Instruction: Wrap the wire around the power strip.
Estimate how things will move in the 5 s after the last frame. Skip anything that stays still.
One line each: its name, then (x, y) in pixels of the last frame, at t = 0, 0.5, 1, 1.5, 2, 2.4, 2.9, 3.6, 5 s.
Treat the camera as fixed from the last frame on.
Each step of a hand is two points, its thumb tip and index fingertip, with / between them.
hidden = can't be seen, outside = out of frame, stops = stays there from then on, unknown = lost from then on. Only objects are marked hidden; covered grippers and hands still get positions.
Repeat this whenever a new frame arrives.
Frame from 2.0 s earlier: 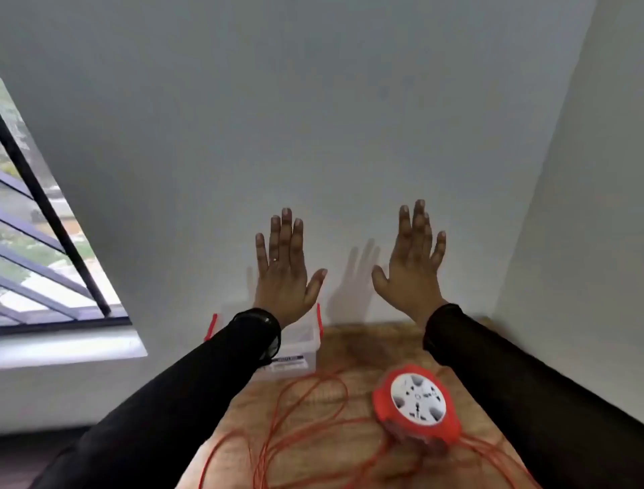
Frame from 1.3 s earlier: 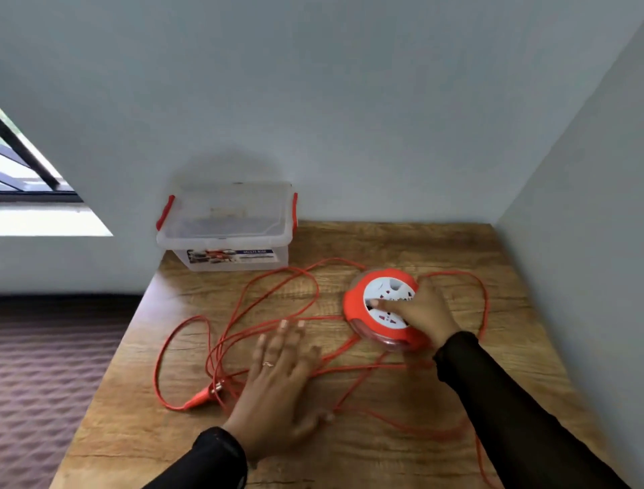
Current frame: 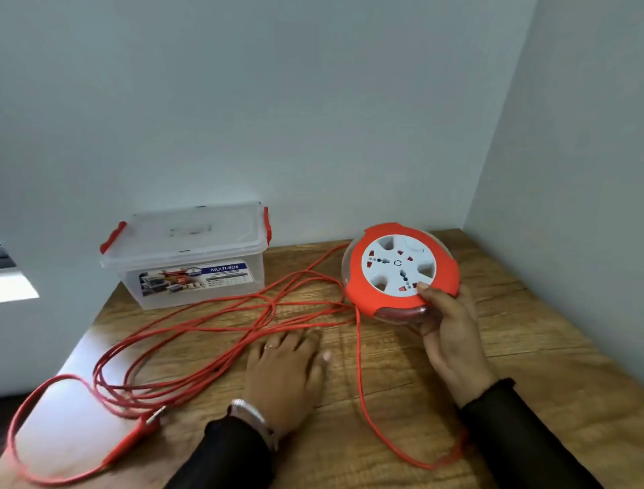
round red and white power strip reel: (399, 271) (411, 283) (356, 314) (322, 330) (322, 330) (321, 327) (466, 298) (411, 433) (379, 367)
long red cord with plug: (226, 338) (233, 337) (182, 356) (182, 356) (182, 356) (182, 356) (239, 330) (214, 324) (203, 345)
left hand: (327, 353)/(321, 325) (343, 337)/(337, 330) (320, 321)/(316, 310) (302, 316)/(298, 305) (308, 322)/(300, 304) (306, 316)/(299, 297) (382, 424)/(377, 399) (267, 334)/(233, 296) (348, 362)/(348, 331)
right hand: (416, 288)/(425, 269) (433, 300)/(424, 276) (388, 318)/(399, 275) (363, 331)/(327, 308) (367, 317)/(315, 322) (364, 325)/(316, 304) (442, 281)/(456, 232) (375, 370)/(407, 364) (408, 358)/(375, 370)

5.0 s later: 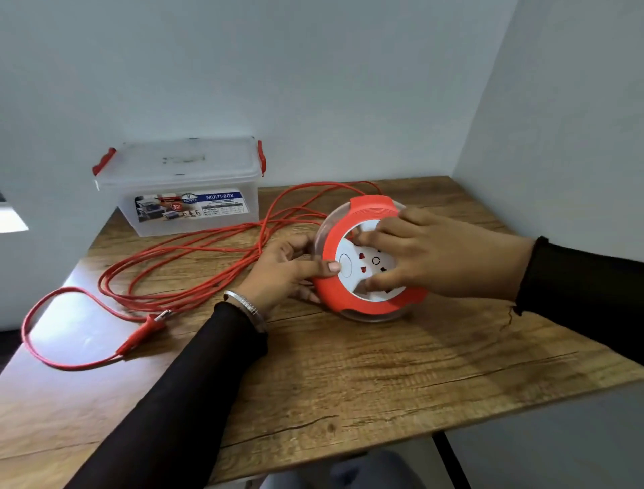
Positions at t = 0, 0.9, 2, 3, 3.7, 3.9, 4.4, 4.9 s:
round red and white power strip reel: (369, 259) (369, 241) (363, 250) (367, 234) stops
left hand: (339, 270)/(340, 247) (346, 266)/(329, 241) (342, 257)/(334, 226) (341, 261)/(335, 222) (332, 252)/(329, 218) (332, 254)/(329, 219) (335, 258)/(328, 219) (333, 259)/(321, 221)
right hand: (394, 268)/(364, 279) (359, 241)/(388, 224) (387, 255)/(348, 258) (365, 246)/(367, 244) (401, 253)/(351, 244) (393, 251)/(345, 246) (350, 257)/(353, 205) (344, 230)/(384, 219)

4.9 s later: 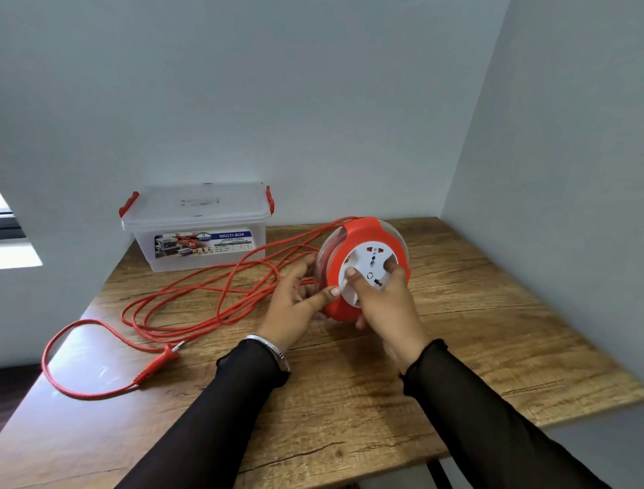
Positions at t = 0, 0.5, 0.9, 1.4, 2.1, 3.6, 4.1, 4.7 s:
round red and white power strip reel: (363, 269) (363, 269) (357, 270) (358, 267) (360, 266) (360, 271) (361, 269) (373, 299)
left hand: (337, 292)/(326, 257) (338, 288)/(333, 256) (336, 286)/(328, 253) (334, 288)/(326, 251) (338, 289)/(329, 255) (336, 290)/(328, 253) (340, 295)/(332, 273) (288, 242)/(300, 247)
right hand: (347, 266)/(381, 256) (365, 285)/(387, 264) (398, 274)/(357, 281) (372, 291)/(345, 262) (342, 263)/(372, 247) (385, 284)/(348, 278) (355, 291)/(354, 249) (401, 304)/(364, 286)

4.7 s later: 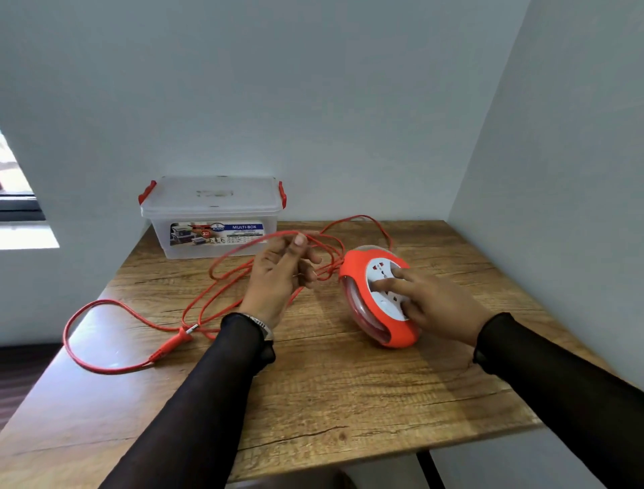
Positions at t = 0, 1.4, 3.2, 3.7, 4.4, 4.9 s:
round red and white power strip reel: (379, 296) (350, 264) (342, 258) (360, 249) stops
long red cord with plug: (241, 277) (234, 291) (234, 291) (234, 291) (251, 288) (258, 275)
left hand: (302, 235)/(312, 241) (340, 284)/(334, 266) (317, 249)/(318, 226) unknown
right hand: (407, 303)/(371, 283) (365, 277)/(339, 250) (345, 281)/(326, 261) (353, 267)/(360, 232) (354, 252)/(370, 235) (358, 249)/(375, 234)

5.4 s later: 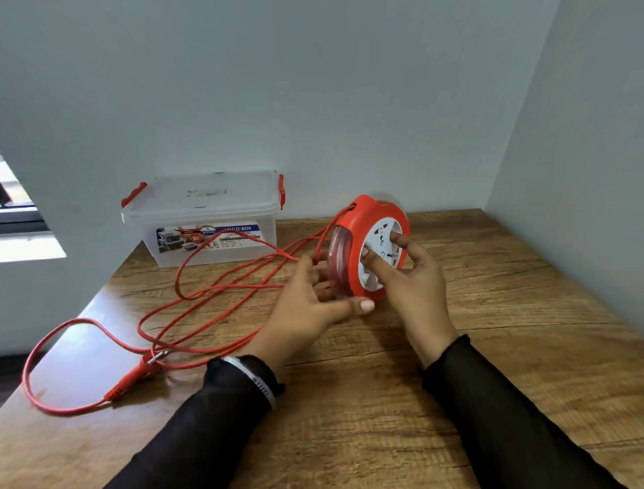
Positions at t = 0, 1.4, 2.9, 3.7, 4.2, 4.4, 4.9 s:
round red and white power strip reel: (369, 252) (344, 266) (368, 261) (373, 276) (374, 267) (370, 263) (368, 258)
left hand: (370, 305)/(341, 257) (312, 254)/(319, 233) (342, 285)/(331, 256) (338, 278)/(334, 244) stops
right hand: (364, 246)/(385, 230) (370, 278)/(333, 278) (362, 271)/(361, 280) (429, 303)/(368, 285) (371, 294)/(349, 250) (354, 286)/(365, 234) (357, 264)/(374, 260)

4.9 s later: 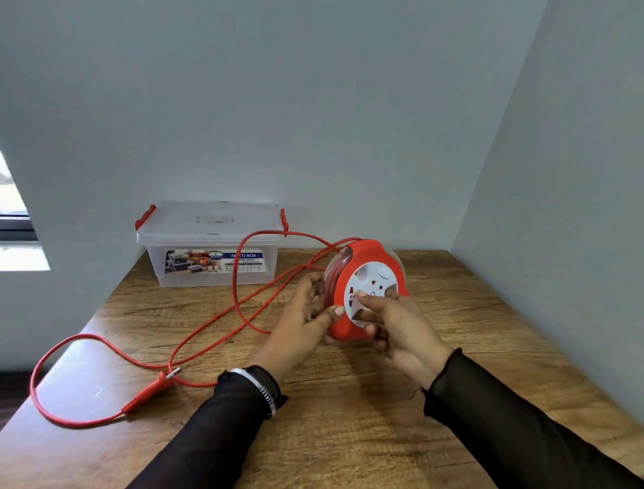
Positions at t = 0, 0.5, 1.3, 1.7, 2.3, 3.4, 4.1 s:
round red and white power strip reel: (365, 289) (366, 295) (367, 291) (364, 295) (383, 325) (369, 287) (370, 285)
long red cord with plug: (236, 311) (236, 311) (236, 311) (236, 311) (250, 305) (224, 325) (224, 325)
left hand: (343, 307)/(336, 276) (337, 303)/(324, 269) (340, 307)/(335, 283) (347, 309)/(338, 286) (222, 261)/(239, 254) (351, 314)/(349, 292) (351, 317)/(340, 294)
right hand: (356, 294)/(367, 291) (405, 326)/(367, 304) (356, 310)/(357, 270) (349, 304)/(361, 272) (403, 332)/(367, 304) (360, 290)/(381, 267) (380, 276)/(368, 291)

